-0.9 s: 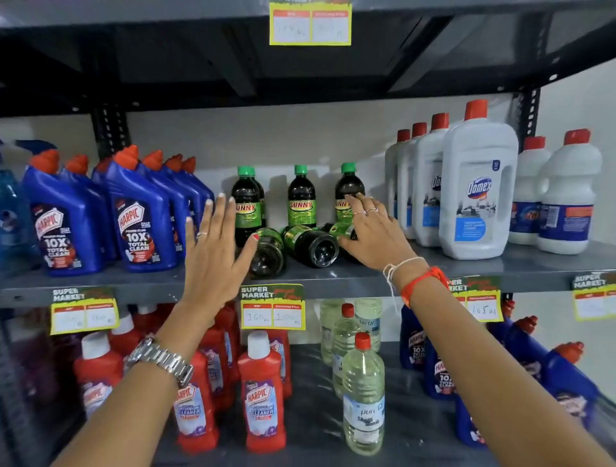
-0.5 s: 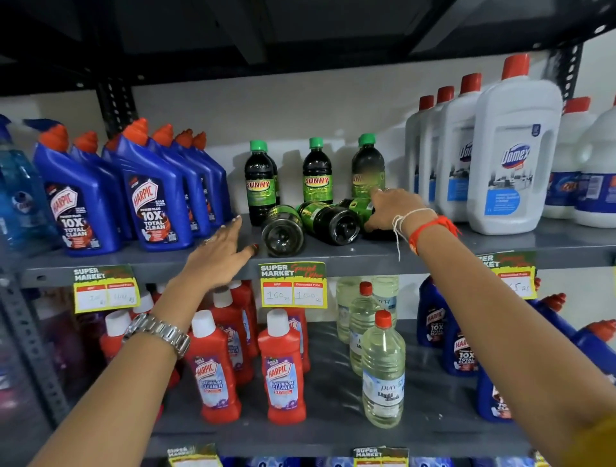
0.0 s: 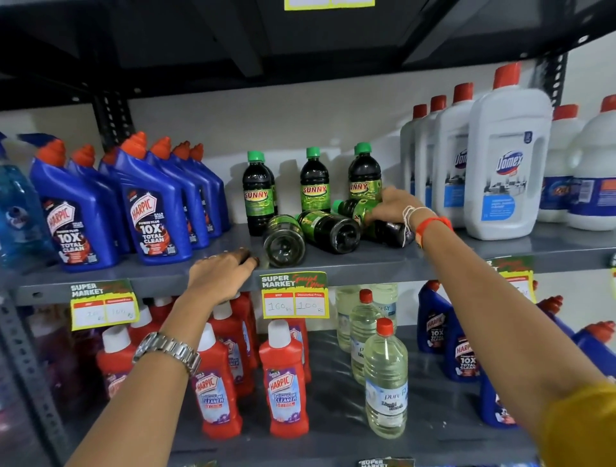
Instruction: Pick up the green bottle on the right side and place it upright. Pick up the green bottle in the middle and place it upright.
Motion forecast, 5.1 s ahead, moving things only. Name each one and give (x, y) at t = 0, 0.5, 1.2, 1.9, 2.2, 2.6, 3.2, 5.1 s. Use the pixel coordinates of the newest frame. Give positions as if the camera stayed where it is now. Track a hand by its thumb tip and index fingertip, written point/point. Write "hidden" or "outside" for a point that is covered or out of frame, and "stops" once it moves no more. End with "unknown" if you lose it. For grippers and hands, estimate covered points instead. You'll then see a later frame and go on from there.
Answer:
dark green Sunny bottle: (373, 221) (381, 196) (383, 196) stops
dark green Sunny bottle: (329, 231) (329, 231) (329, 231) (329, 231) (329, 231) (331, 234) (311, 178) (320, 199)
left hand: (237, 274)/(250, 256) (240, 271)/(251, 254) (244, 267)/(251, 249) (242, 266)/(251, 247) (250, 258)/(249, 245) (252, 256)/(250, 252) (252, 258)/(249, 252) (245, 260)/(237, 253)
right hand: (359, 220)/(374, 211) (363, 209)/(390, 182) (374, 219)/(408, 186) (364, 212)/(413, 173) (315, 203)/(317, 174) (306, 236)/(316, 226) (294, 185)/(317, 163) (304, 218)/(337, 176)

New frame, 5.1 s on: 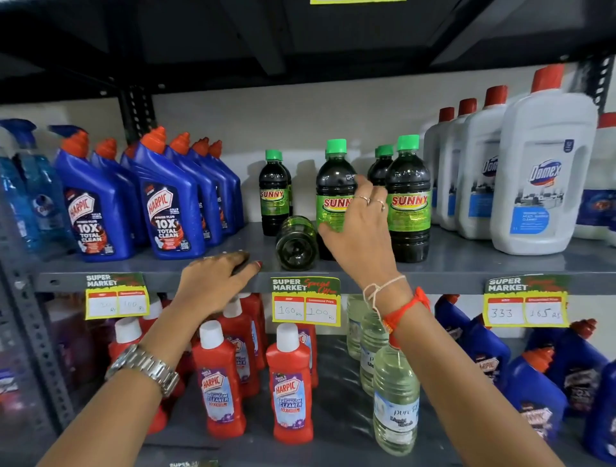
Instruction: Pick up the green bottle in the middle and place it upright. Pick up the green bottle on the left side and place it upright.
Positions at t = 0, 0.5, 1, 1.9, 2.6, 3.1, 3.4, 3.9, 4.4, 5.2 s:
dark green Sunny bottle: (296, 243) (299, 246) (302, 249) (261, 205) (265, 204) stops
left hand: (257, 261)/(250, 253) (254, 264)/(245, 257) (255, 264)/(245, 260) (255, 264)/(243, 263) (255, 263)/(244, 259) (255, 264)/(244, 256) (259, 244)/(235, 221) (276, 244)/(264, 226) (280, 240)/(262, 222) (252, 269)/(231, 260)

